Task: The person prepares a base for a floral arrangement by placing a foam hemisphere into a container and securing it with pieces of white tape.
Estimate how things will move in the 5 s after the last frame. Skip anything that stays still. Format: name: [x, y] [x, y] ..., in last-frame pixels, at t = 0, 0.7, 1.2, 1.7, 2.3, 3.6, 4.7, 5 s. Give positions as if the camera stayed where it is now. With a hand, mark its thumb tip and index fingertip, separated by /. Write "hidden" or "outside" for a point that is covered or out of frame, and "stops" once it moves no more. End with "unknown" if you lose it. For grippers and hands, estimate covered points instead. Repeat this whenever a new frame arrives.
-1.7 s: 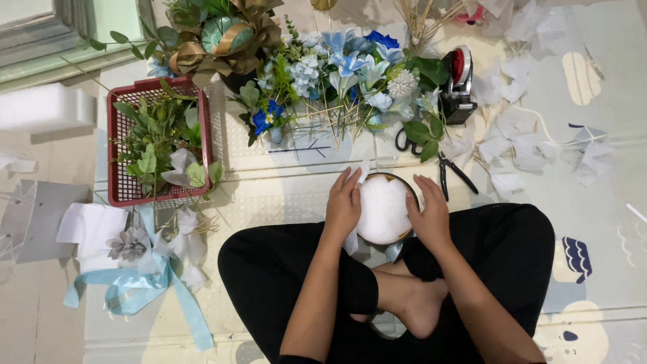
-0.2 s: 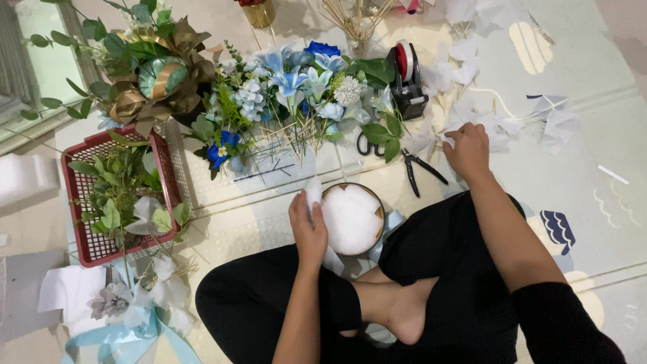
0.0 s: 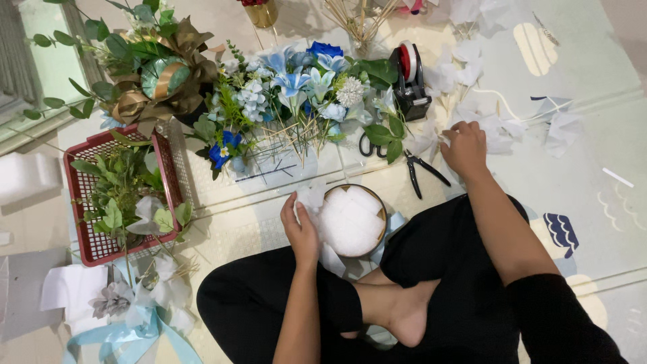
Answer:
white tissue tuft on a stick: [460, 142] [460, 142] [438, 139] [415, 154] [315, 173] [307, 179] stops
left hand: [298, 204]/[295, 193] [295, 205]/[293, 195] [312, 203]/[304, 192] [322, 201]/[319, 193] [315, 198]/[315, 193] [315, 197]/[314, 192] [317, 206]/[321, 188] [316, 207]/[321, 190]
right hand: [443, 145]/[445, 137] [474, 132]/[482, 120] [458, 151]/[461, 135] [416, 173]/[423, 168] [336, 194]/[336, 181] [326, 192]/[327, 190] [331, 193]/[326, 193] [332, 192]/[326, 194]

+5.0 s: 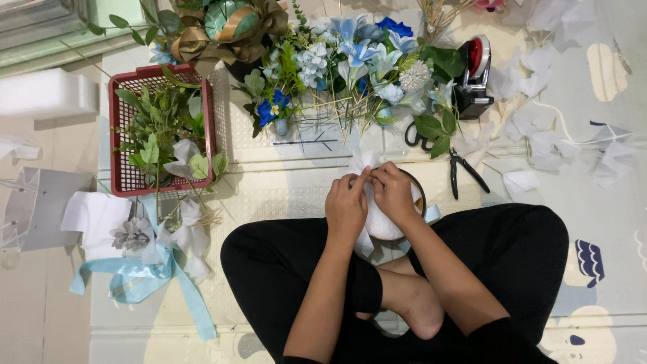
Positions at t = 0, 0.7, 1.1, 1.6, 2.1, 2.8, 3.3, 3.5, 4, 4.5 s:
white tissue tuft on a stick: [366, 160] [367, 162] [368, 162] [368, 163] [365, 163] [364, 162] [364, 162] [361, 165] [355, 165] [355, 166]
left hand: [359, 187]/[370, 172] [362, 188]/[366, 180] [365, 192]/[366, 187] [362, 187]/[365, 179] [359, 189]/[364, 182] [357, 183]/[355, 177] [357, 183]/[351, 176] [357, 182]/[351, 175] [357, 188]/[363, 172] [356, 189]/[365, 179]

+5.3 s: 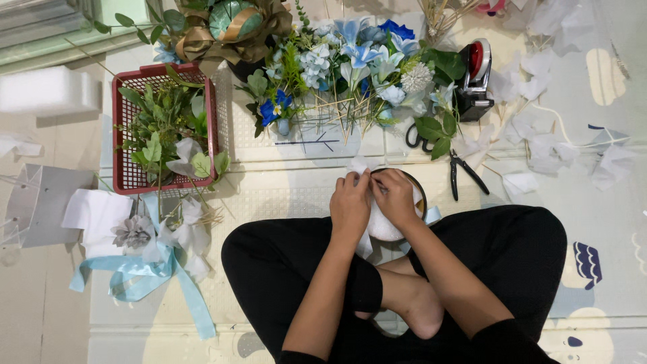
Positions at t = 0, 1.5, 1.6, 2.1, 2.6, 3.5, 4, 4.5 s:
white tissue tuft on a stick: [358, 165] [359, 166] [358, 167] [367, 171] [357, 180] [357, 180] [357, 180] hidden
white tissue tuft on a stick: [473, 144] [473, 144] [473, 144] [473, 144] [473, 144] [495, 133] [486, 146] [406, 152]
left hand: [364, 187]/[369, 174] [367, 188]/[368, 177] [361, 188]/[366, 178] [354, 177]/[357, 163] [336, 180]/[319, 175] [320, 180]/[322, 177] [363, 182]/[356, 177] [365, 182]/[364, 179]
right hand: [373, 180]/[371, 177] [372, 182]/[370, 178] [374, 184]/[369, 179] [419, 199]/[426, 183] [458, 165]/[459, 157] [498, 154]/[503, 150] [482, 168]/[489, 166] [392, 178]/[395, 172]

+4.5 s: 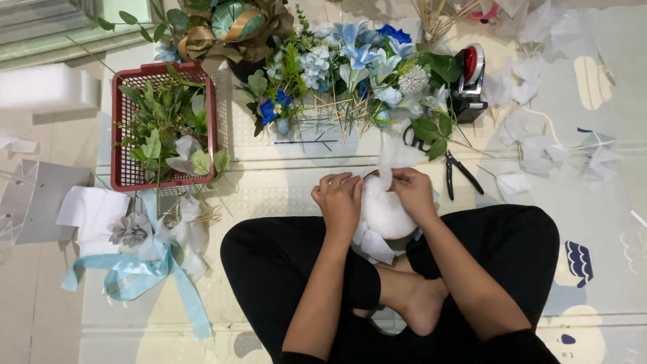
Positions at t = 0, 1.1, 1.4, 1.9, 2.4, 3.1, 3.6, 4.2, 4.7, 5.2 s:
white tissue tuft on a stick: [400, 154] [366, 152] [366, 150] [369, 153] [370, 159] [362, 158] [360, 162] [358, 164] stops
left hand: [360, 182]/[359, 179] [364, 173]/[366, 162] [365, 173]/[365, 165] [365, 174]/[365, 164] [363, 176]/[366, 171] [363, 185]/[367, 178] [360, 184]/[364, 181] stops
right hand: [387, 179]/[390, 173] [370, 178]/[368, 174] [371, 177]/[369, 174] [371, 179]/[369, 177] [369, 182]/[368, 178] [370, 182]/[369, 179] [368, 184]/[367, 181] stops

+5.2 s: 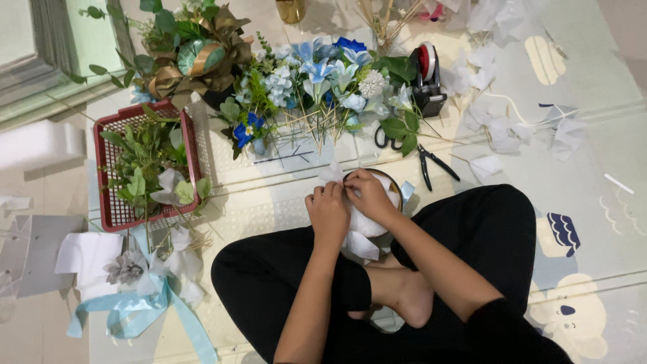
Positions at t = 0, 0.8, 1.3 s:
left hand: [339, 194]/[343, 188] [309, 185]/[313, 179] [311, 179]/[315, 173]
right hand: [346, 190]/[345, 186] [466, 117]/[481, 97] [477, 128]/[472, 106]

